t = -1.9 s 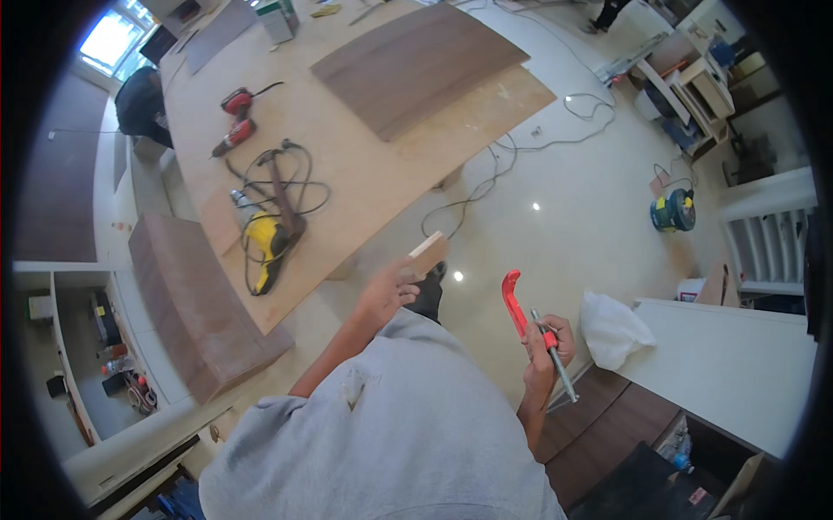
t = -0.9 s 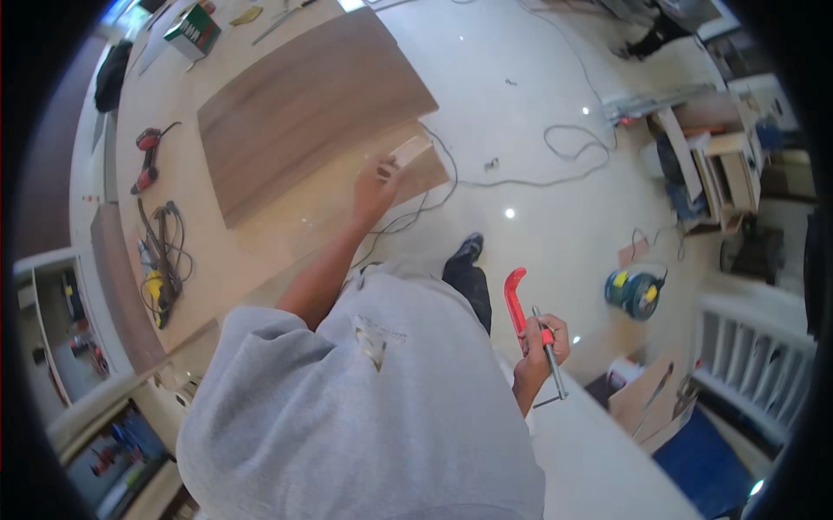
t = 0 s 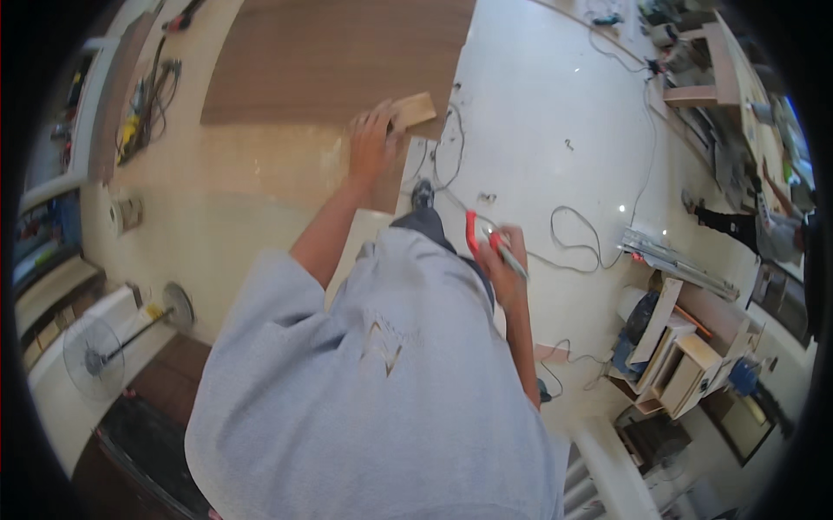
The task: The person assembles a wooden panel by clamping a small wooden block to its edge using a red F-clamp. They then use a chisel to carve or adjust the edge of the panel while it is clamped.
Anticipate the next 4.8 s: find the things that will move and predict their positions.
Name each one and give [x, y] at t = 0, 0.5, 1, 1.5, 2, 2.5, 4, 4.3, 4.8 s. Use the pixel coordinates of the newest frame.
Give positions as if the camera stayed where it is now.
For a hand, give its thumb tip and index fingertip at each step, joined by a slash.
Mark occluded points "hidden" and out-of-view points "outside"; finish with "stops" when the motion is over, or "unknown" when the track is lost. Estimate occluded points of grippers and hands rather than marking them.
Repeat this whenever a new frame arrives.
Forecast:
red C-clamp with metal screw: [487, 242] [437, 167] [437, 138] [443, 130] [455, 122] [449, 127] [445, 124] [435, 126] [446, 129]
left hand: [400, 134]/[392, 110] [396, 171]/[388, 151] [426, 167]/[436, 162] [430, 144]/[436, 138] [434, 141]/[440, 138] [431, 148]/[436, 143] [418, 140]/[425, 128] [411, 142]/[420, 127] [416, 147]/[421, 133]
right hand: [484, 243]/[494, 233] [431, 161]/[437, 153] [428, 129]/[431, 116] [420, 127]/[424, 112] [426, 122]/[433, 94] [419, 133]/[421, 100] [452, 119]/[444, 95] [444, 109]/[401, 94] [428, 82]/[431, 76]

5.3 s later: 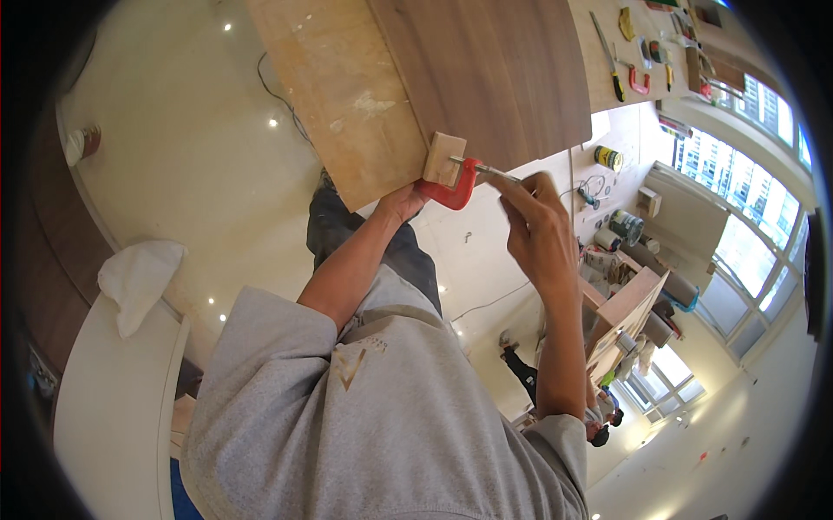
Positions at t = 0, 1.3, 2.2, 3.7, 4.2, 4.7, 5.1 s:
right hand: [509, 206]/[500, 184] [526, 179]/[527, 202] [519, 191]/[521, 178] [528, 157]/[527, 193] [513, 183]/[527, 178] [507, 189]/[504, 226] [515, 189]/[515, 178]

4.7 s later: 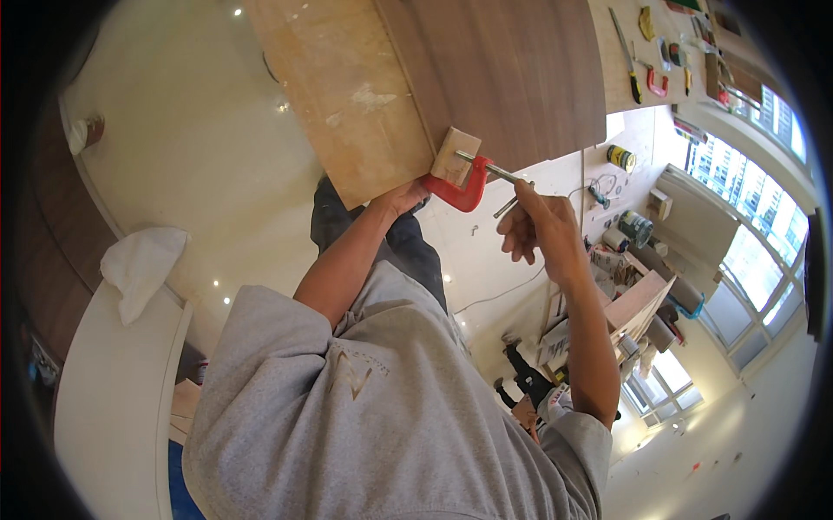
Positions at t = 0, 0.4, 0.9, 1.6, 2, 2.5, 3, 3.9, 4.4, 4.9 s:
right hand: [514, 191]/[509, 230] [523, 191]/[523, 180] [543, 193]/[543, 179] [530, 213]/[524, 178] [529, 170]/[523, 193] [516, 194]/[530, 196] [517, 209]/[528, 189] [525, 201]/[526, 175] [461, 190]/[472, 147] [460, 185]/[456, 139]

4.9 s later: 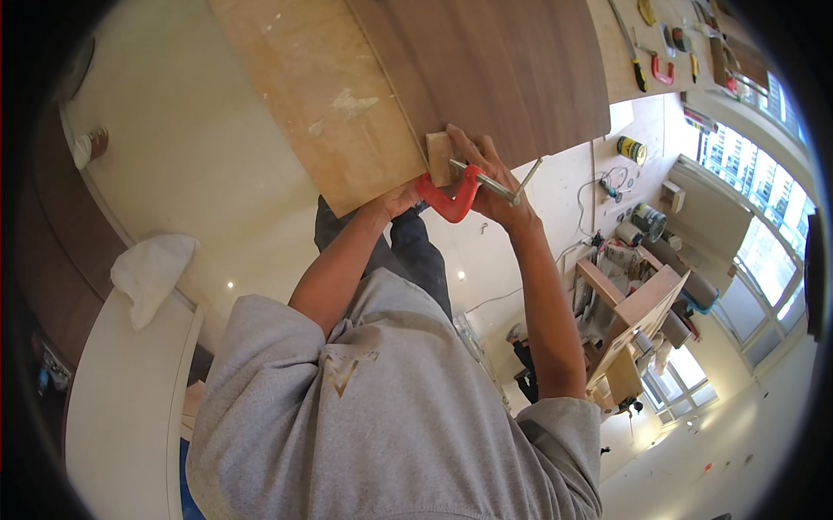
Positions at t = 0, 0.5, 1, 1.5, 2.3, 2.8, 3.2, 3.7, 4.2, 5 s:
left hand: [418, 163]/[428, 152] [417, 162]/[430, 152] [416, 162]/[428, 152] [415, 163]/[427, 150] [416, 159]/[430, 153] [415, 156]/[429, 148] [415, 156]/[430, 146] [409, 155]/[423, 145] [407, 152]/[419, 142] [385, 149]/[406, 142]
right hand: [453, 188]/[446, 140] [526, 188]/[545, 149] [496, 203]/[519, 229] [504, 222]/[496, 195] [498, 207]/[529, 188] [489, 201]/[528, 210] [485, 195]/[517, 205] [483, 199]/[518, 208] [481, 185]/[494, 226] [451, 197]/[470, 196]

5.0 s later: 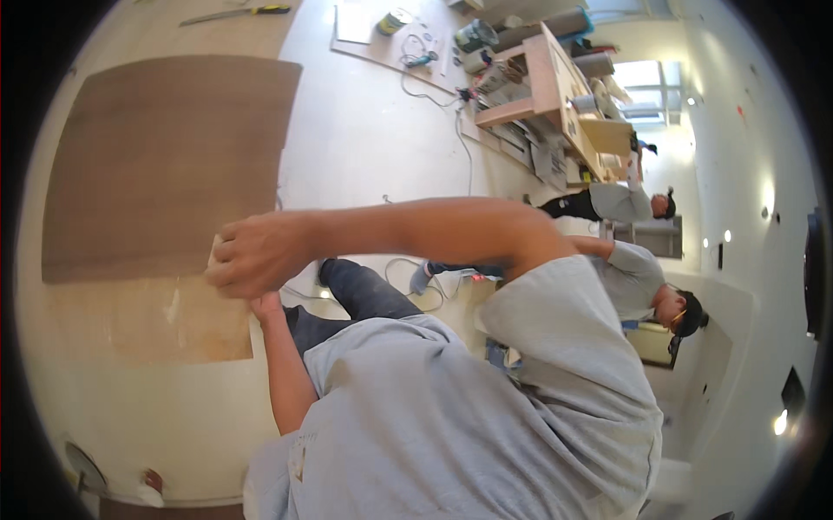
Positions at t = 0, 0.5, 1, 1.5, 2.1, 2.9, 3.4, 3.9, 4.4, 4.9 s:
red C-clamp with metal screw: hidden hidden [236, 293] [239, 273] [231, 276] [232, 249] [238, 261] [239, 261] [237, 257] [235, 253]
left hand: [243, 276]/[245, 256] [237, 275]/[243, 257] [269, 273]/[280, 263] [259, 283]/[237, 282] [213, 274]/[208, 266] [240, 239]/[227, 229] [213, 257]/[238, 244] [218, 250]/[235, 248] [250, 222]/[237, 230] [231, 233]/[230, 229]
right hand: [243, 287]/[244, 273] [196, 278]/[198, 268] [249, 261]/[215, 266] [220, 236]/[210, 249] [222, 255]/[210, 256] [232, 243]/[210, 224] [202, 278]/[227, 258] [194, 267]/[211, 263] [205, 229]/[215, 242] [252, 265]/[232, 267]

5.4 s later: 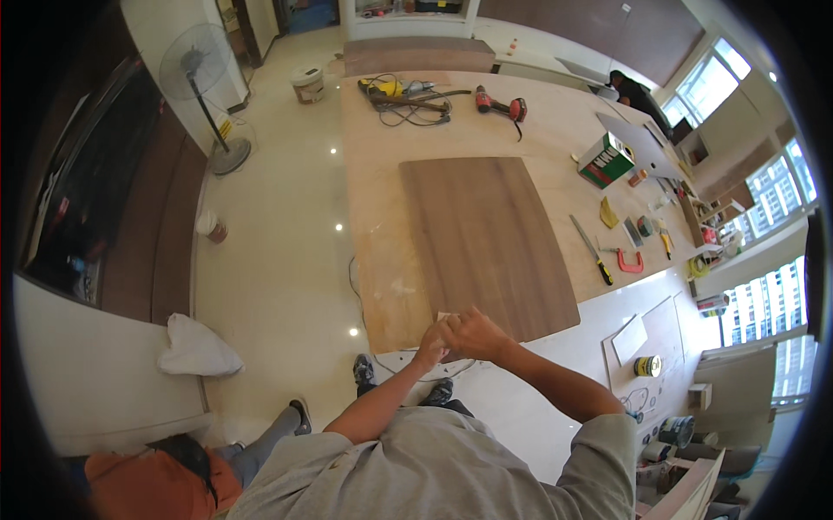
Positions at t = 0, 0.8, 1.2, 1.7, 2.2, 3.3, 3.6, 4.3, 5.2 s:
left hand: [456, 336]/[451, 346] [469, 336]/[467, 337] [448, 320]/[455, 332] [430, 321]/[438, 323] [440, 324]/[448, 327] [439, 356]/[450, 313] [439, 356]/[450, 314] [448, 359]/[454, 343] [444, 352]/[446, 350]
right hand: [447, 340]/[452, 331] [468, 327]/[472, 308] [480, 309]/[459, 299] [465, 322]/[462, 314] [471, 332]/[483, 341] [472, 334]/[472, 329] [463, 327]/[476, 359] [473, 341]/[464, 320] [459, 335]/[458, 324]

